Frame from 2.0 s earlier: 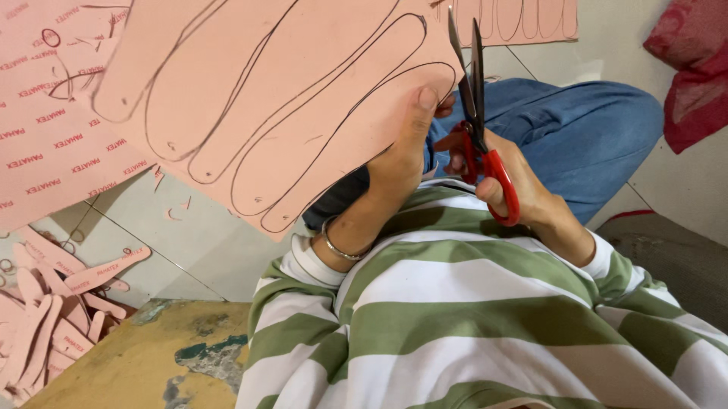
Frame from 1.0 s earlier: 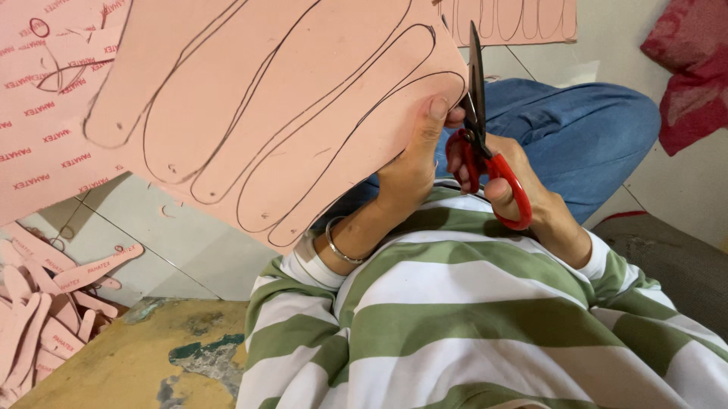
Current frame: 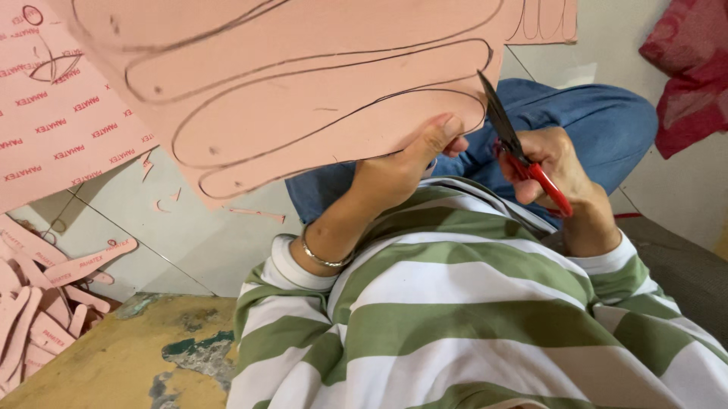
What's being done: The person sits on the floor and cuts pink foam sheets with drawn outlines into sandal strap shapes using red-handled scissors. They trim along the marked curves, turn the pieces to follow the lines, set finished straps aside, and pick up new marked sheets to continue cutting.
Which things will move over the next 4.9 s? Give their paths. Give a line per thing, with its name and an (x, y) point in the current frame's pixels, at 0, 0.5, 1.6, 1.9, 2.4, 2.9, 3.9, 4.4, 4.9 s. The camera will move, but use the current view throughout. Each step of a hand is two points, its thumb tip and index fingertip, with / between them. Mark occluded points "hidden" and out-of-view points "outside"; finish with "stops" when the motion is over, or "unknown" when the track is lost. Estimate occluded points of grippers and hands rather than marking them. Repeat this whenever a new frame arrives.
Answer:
red-handled scissors: (515, 157) (509, 168) (502, 171) (502, 174) (509, 179) (514, 186) (512, 197) (513, 198) (509, 194)
pink foam sheet with drawn outlines: (301, 74) (360, 54) (332, 82) (308, 97) (298, 119) (295, 127) (350, 92) (356, 90) (407, 81)
left hand: (447, 126)/(455, 121) (459, 139)/(463, 144) (458, 140)/(464, 136) (458, 147)/(469, 141) (471, 162)/(481, 154) (470, 174)/(480, 169) (456, 163)/(460, 144) (453, 163)/(455, 152) (458, 150)/(453, 143)
right hand: (527, 196)/(516, 174) (536, 217)/(486, 174) (532, 232)/(460, 167) (533, 234)/(466, 164) (541, 241)/(475, 174) (534, 240)/(487, 174) (548, 256)/(483, 195) (537, 247)/(499, 210) (508, 233)/(498, 210)

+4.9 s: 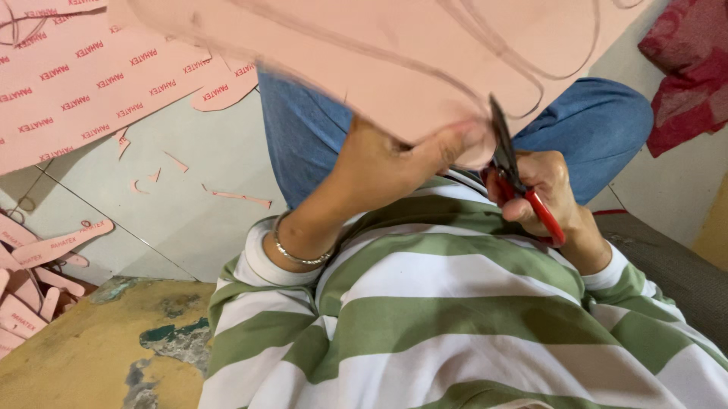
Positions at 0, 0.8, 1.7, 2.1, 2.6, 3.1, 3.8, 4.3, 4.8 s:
red-handled scissors: (514, 180) (507, 185) (509, 183) (510, 188) (514, 191) (515, 188) (512, 187) (513, 185) (531, 178)
pink foam sheet with drawn outlines: (421, 51) (470, 55) (465, 56) (501, 65) (509, 65) (502, 60) (516, 64) (520, 61) (425, 31)
left hand: (471, 129)/(466, 122) (473, 135)/(472, 138) (459, 118)/(458, 125) (468, 131)/(447, 160) (472, 140)/(463, 159) (468, 138)/(468, 142) (461, 130)/(456, 147) (462, 131)/(431, 168) (384, 51)/(383, 92)
right hand: (514, 219)/(501, 196) (513, 220)/(497, 197) (513, 224)/(491, 196) (509, 222)/(513, 199) (500, 228)/(497, 184) (500, 224)/(504, 186) (504, 224)/(502, 186) (498, 222)/(499, 192) (558, 233)/(513, 183)

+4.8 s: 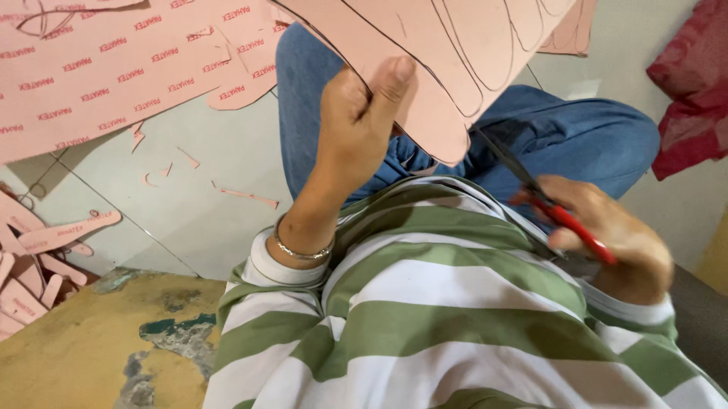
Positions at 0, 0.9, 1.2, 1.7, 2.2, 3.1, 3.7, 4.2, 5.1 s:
red-handled scissors: (539, 197) (512, 175) (512, 180) (516, 184) (510, 189) (512, 193) (516, 192) (518, 186) (530, 186)
pink foam sheet with drawn outlines: (449, 51) (520, 54) (546, 57) (557, 59) (546, 60) (547, 50) (535, 54) (554, 55) (541, 59)
left hand: (409, 69)/(403, 106) (472, 99)/(458, 119) (485, 124)/(462, 141) (491, 134)/(475, 146) (480, 110)/(468, 126) (478, 126)/(455, 149) (482, 130)/(464, 153) (487, 138)/(471, 164) (458, 94)/(456, 128)
right hand: (565, 252)/(521, 200) (544, 218)/(499, 198) (533, 223)/(498, 187) (523, 220)/(496, 178) (523, 225)/(488, 189) (517, 231)/(493, 192) (524, 227)/(490, 191) (525, 225)/(483, 187) (527, 218)/(498, 190)

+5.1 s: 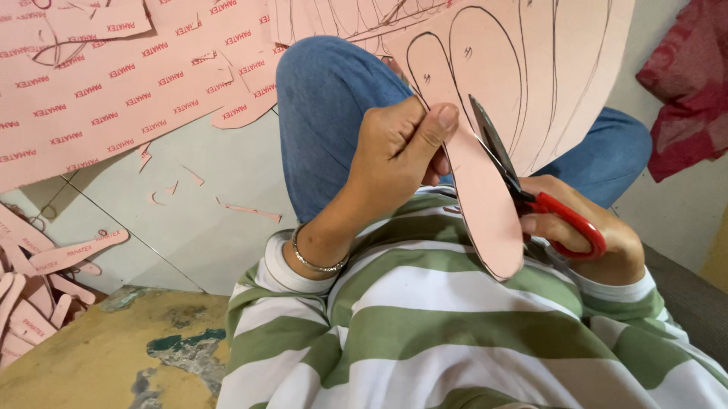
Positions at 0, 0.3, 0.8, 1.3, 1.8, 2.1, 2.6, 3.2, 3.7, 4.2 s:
pink foam sheet with drawn outlines: (523, 74) (518, 71) (512, 76) (538, 78) (541, 78) (542, 80) (533, 82) (544, 85) (550, 86) (555, 86)
left hand: (448, 109)/(448, 140) (446, 109)/(449, 132) (456, 127)/(445, 158) (470, 143)/(465, 167) (474, 144)/(467, 167) (473, 143)/(458, 175) (458, 116)/(454, 141) (462, 124)/(453, 153) (464, 126)/(456, 153) (472, 132)/(451, 164)
right hand: (521, 224)/(493, 198) (497, 205)/(485, 185) (488, 213)/(485, 202) (494, 219)/(488, 194) (483, 215)/(480, 190) (480, 213)/(479, 192) (489, 215)/(489, 202) (494, 213)/(500, 203) (485, 209)/(490, 199) (484, 204)/(482, 197)

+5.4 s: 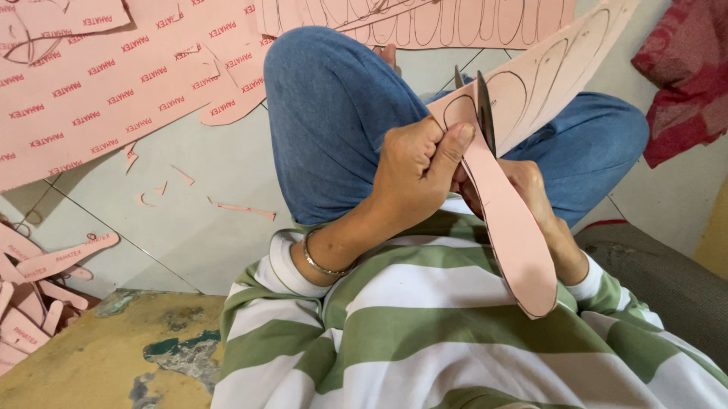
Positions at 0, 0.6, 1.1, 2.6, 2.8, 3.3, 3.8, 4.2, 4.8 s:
red-handled scissors: (487, 125) (477, 113) (493, 155) (659, 118) (673, 121) (632, 113) (524, 132) (480, 151) (475, 165)
pink foam sheet with drawn outlines: (540, 74) (520, 75) (522, 83) (456, 104) stops
pink foam strap piece: (504, 210) (503, 207) (506, 215) (485, 120) (510, 151) (443, 40) (388, 65) (345, 67) (328, 92)
left hand: (466, 127)/(458, 153) (463, 128)/(467, 144) (470, 138)/(465, 155) (386, 124)/(400, 124) (411, 183)/(416, 177) (429, 134)/(424, 126) (450, 134)/(449, 119) (438, 116)/(426, 91) (446, 125)/(434, 118)
right hand: (469, 185)/(463, 187) (459, 183)/(459, 186) (469, 195)/(477, 196) (592, 134)/(582, 128) (615, 128)/(613, 125) (589, 117)/(563, 108) (478, 162)/(472, 152) (486, 199)/(454, 161) (483, 213)/(449, 170)

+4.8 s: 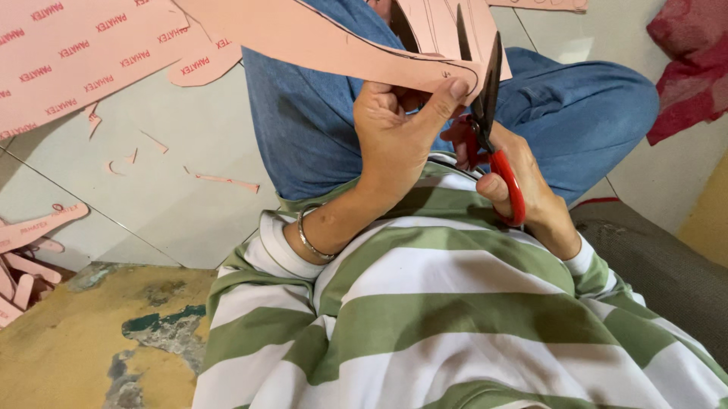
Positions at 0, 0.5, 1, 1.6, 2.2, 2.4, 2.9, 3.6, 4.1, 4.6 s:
red-handled scissors: (485, 134) (490, 144) (494, 150) (500, 155) (507, 169) (501, 165) (490, 170) (485, 169) (482, 168) (482, 159)
pink foam strap piece: (324, 43) (312, 70) (316, 75) (341, 70) (400, 69) (410, 69) (427, 67) (433, 61) (427, 55) (442, 48)
left hand: (457, 88)/(443, 79) (458, 98)/(442, 95) (464, 108)/(450, 106) (466, 116)/(448, 109) (464, 124)/(452, 109) (462, 118)/(440, 88) (459, 124)/(436, 49) (461, 130)/(438, 38) (461, 133)/(445, 30) (468, 127)/(453, 26)
right hand: (492, 188)/(454, 139) (496, 193)/(460, 140) (500, 198)/(470, 159) (509, 208)/(475, 167) (525, 212)/(500, 190) (508, 207)/(494, 190) (494, 211)/(477, 188) (504, 209)/(469, 194) (490, 202)/(482, 198) (492, 187)/(466, 186)

